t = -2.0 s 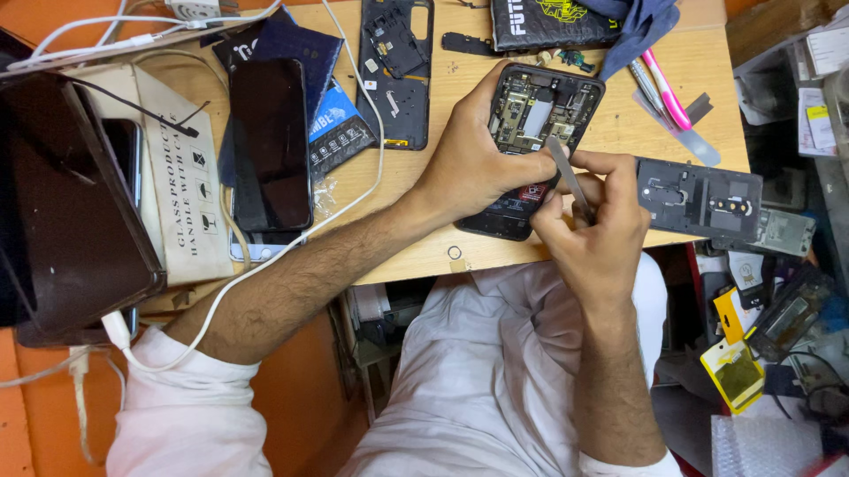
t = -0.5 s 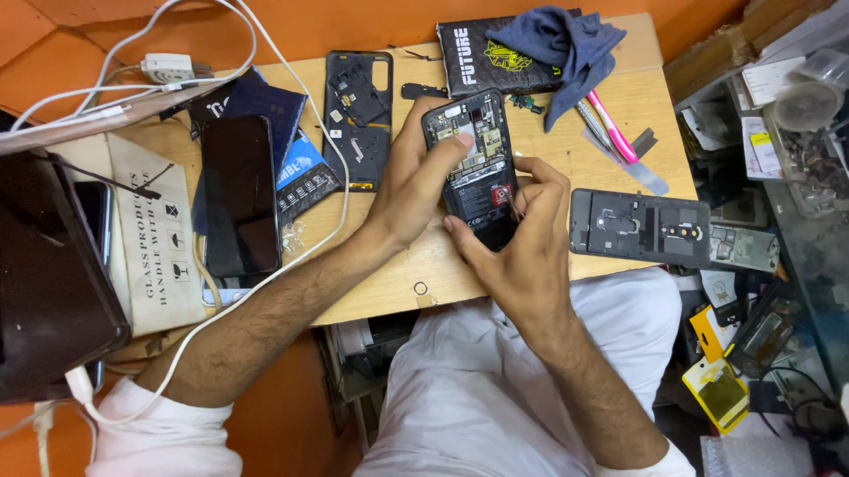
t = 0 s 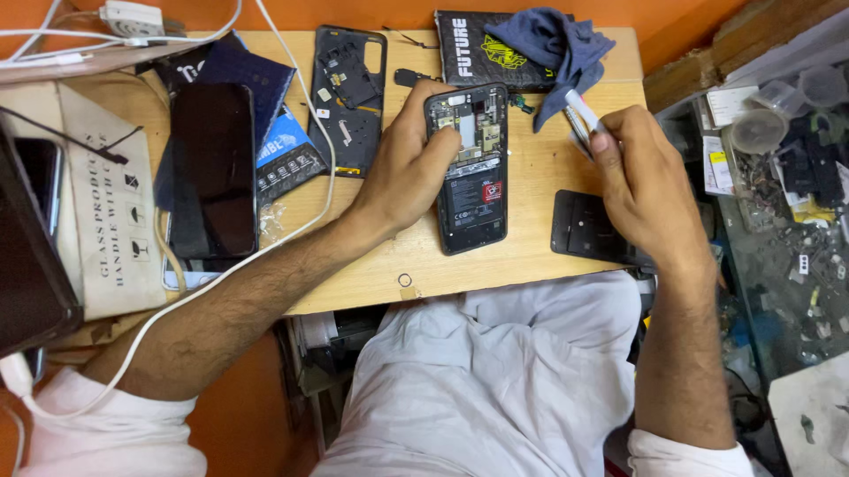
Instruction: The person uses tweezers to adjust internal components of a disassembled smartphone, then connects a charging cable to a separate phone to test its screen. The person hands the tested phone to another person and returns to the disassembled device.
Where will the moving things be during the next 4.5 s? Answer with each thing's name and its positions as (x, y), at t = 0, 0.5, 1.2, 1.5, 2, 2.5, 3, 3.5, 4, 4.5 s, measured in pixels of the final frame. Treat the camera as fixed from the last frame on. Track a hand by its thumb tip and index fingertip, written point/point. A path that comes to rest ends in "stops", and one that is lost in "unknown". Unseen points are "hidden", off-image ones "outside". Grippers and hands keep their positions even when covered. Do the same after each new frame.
opened black smartphone with exposed board and battery: (470, 168) (473, 167) (461, 160) (461, 156) (462, 152) (473, 158) (468, 157) (470, 157) (472, 161) (474, 163)
silver metal tweezers: (588, 119) (550, 136) hidden hidden hidden hidden hidden hidden hidden hidden
small triple-lens camera module: hidden hidden (514, 141) (509, 146) (517, 129) (478, 119) (471, 119) (476, 121) (477, 123) (483, 125)
left hand: (453, 131)/(459, 105) (446, 128)/(464, 102) (436, 108)/(451, 84) (437, 102)/(444, 71) (437, 103)/(451, 71) (448, 109)/(472, 75) (450, 113)/(468, 70) (456, 116)/(473, 70) (457, 121)/(473, 75) (457, 123)/(481, 79)
right hand: (594, 138)/(609, 135) (549, 140)/(558, 118) (505, 155)/(512, 135) (515, 162)/(510, 130) (515, 144)/(530, 108) (484, 143)/(491, 101) (476, 140)/(479, 92) (480, 140)/(488, 96) (486, 140)/(491, 101) (493, 142)/(502, 100)

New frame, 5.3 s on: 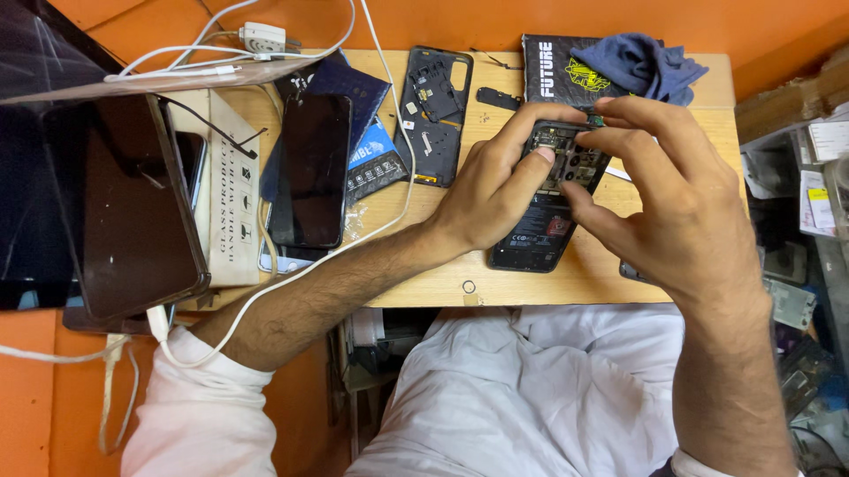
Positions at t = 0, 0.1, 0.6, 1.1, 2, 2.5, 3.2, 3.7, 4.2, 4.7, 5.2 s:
opened black smartphone with exposed board and battery: (547, 196) (548, 197) (548, 194) (548, 198) (550, 199) (550, 204) (554, 213) (567, 215) stops
small triple-lens camera module: (565, 163) (567, 163) (568, 163) (567, 165) (565, 166) (569, 169) (564, 231) (573, 240) (565, 247) (603, 200) (585, 192)
left hand: (545, 151)/(573, 116) (542, 156)/(574, 116) (541, 161)/(570, 111) (539, 168)/(573, 112) (540, 170)/(571, 111) (535, 175)/(574, 117) (542, 212)/(557, 114) (547, 232)/(580, 151) (557, 233)/(581, 167) (557, 242)/(587, 170) (559, 241)/(582, 168)
right hand: (569, 188)/(591, 138) (572, 188)/(593, 135) (565, 191)/(580, 136) (576, 189)/(580, 138) (574, 186)/(580, 139) (570, 190)/(584, 142) (559, 253)/(576, 212) (567, 258)/(590, 221) (559, 265)/(589, 223) (593, 217)/(635, 194) (584, 208)/(616, 181)

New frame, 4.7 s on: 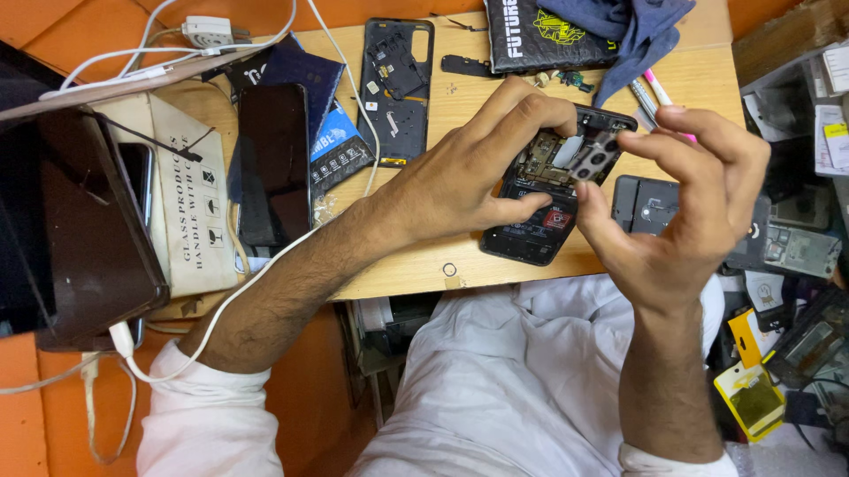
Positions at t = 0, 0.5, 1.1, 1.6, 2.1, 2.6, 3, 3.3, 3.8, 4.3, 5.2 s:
small triple-lens camera module: (594, 158) (574, 150) (581, 149) (578, 148) (581, 149) (585, 142) (575, 152) (576, 153) (571, 152) (572, 155) (594, 143)
left hand: (547, 209)/(572, 127) (549, 208)/(566, 125) (550, 207)/(575, 119) (547, 206)/(566, 125) (543, 209)/(575, 119) (546, 208)/(568, 122) (545, 209)/(567, 121) (547, 206)/(565, 113) (547, 207)/(558, 111) (548, 209)/(554, 122) (544, 209)/(560, 117)
right hand: (586, 177)/(629, 148) (575, 168)/(606, 135) (577, 165)/(612, 131) (587, 169)/(614, 135) (589, 166)/(609, 148) (593, 162)/(619, 143) (597, 152)/(615, 149) (608, 154)/(619, 145) (608, 165)/(612, 154) (605, 159)/(614, 154) (623, 139)/(638, 124)

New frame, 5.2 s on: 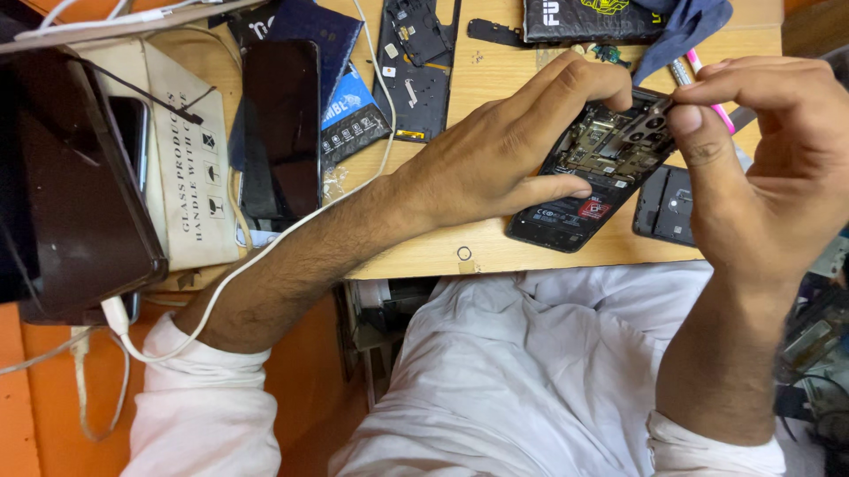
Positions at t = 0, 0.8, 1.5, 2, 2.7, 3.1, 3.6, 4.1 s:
small triple-lens camera module: (649, 126) (644, 130) (635, 133) (631, 134) (635, 130) (633, 131) (625, 135) (617, 139)
left hand: (586, 199)/(625, 95) (584, 202)/(623, 96) (586, 200)/(609, 101) (583, 198)/(607, 101) (577, 196)/(601, 106) stops
right hand: (685, 123)/(705, 106) (686, 139)/(698, 118) (681, 137)/(694, 125) (673, 144)/(689, 126) (671, 147)/(692, 122) (670, 143)/(694, 116) (666, 153)/(693, 122) (658, 156)/(687, 121)

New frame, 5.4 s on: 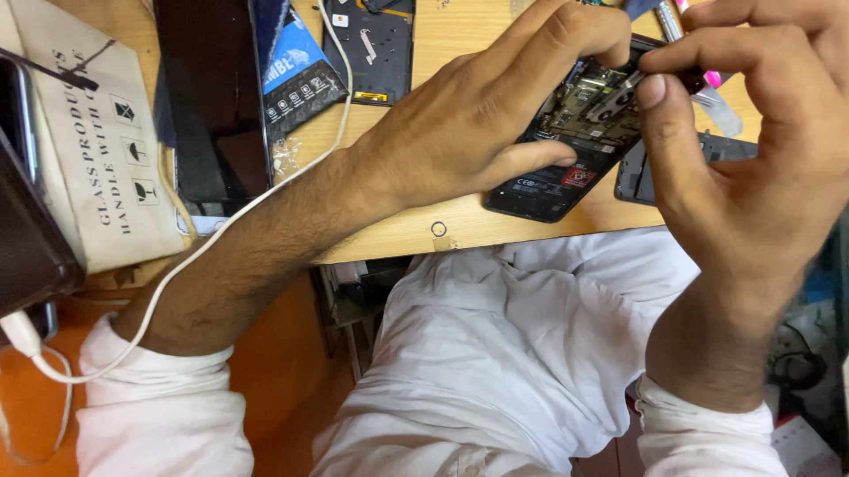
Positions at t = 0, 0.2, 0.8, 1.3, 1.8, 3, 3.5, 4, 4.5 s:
opened black smartphone with exposed board and battery: (582, 130) (578, 128) (592, 125) (584, 129) (584, 130) (586, 132) (593, 136) (632, 119) (634, 119)
small triple-lens camera module: (613, 102) (610, 98) (620, 93) (604, 91) (611, 87) (613, 93) (624, 92) (658, 84) (658, 84)
left hand: (567, 168)/(600, 58) (567, 164)/(597, 46) (575, 162)/(610, 35) (577, 89)/(596, 46) (578, 81)/(590, 25) (588, 97)/(588, 38) (590, 92)/(590, 32) (614, 104)/(628, 50) (625, 111)/(660, 67)
right hand: (661, 128)/(698, 83) (651, 144)/(684, 95) (643, 144)/(671, 97) (634, 140)/(656, 94) (619, 123)/(649, 73) (601, 126)/(639, 74) (603, 122)/(644, 72) (606, 121)/(752, 55) (608, 127)/(746, 83)

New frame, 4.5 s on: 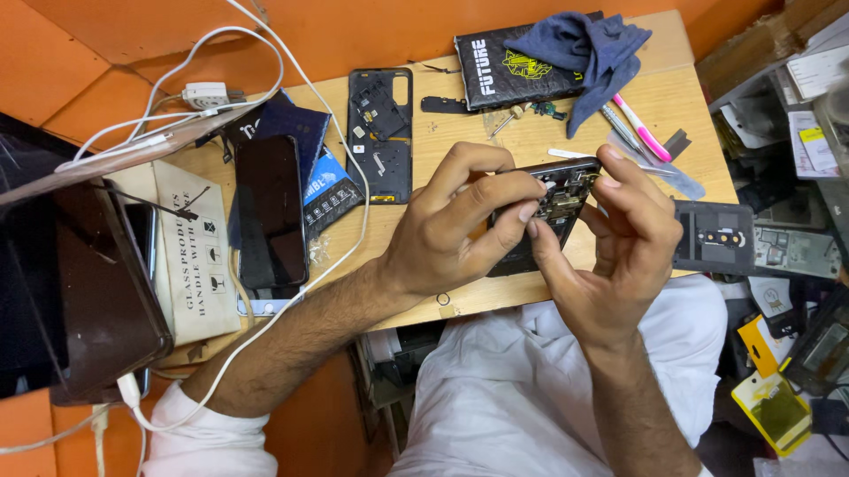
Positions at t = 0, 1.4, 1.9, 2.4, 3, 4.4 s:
opened black smartphone with exposed board and battery: (537, 216) (525, 216) (513, 223) (515, 246) (510, 256) (495, 248)
left hand: (531, 211)/(536, 185) (518, 214)/(526, 172) (514, 219)/(519, 169) (518, 231)/(520, 185) (511, 238)/(505, 192) (494, 224)/(483, 177)
right hand: (530, 220)/(602, 187) (546, 205)/(576, 178) (537, 213)/(558, 164) (536, 234)/(548, 172) (530, 236)/(538, 181) (516, 219)/(510, 176)

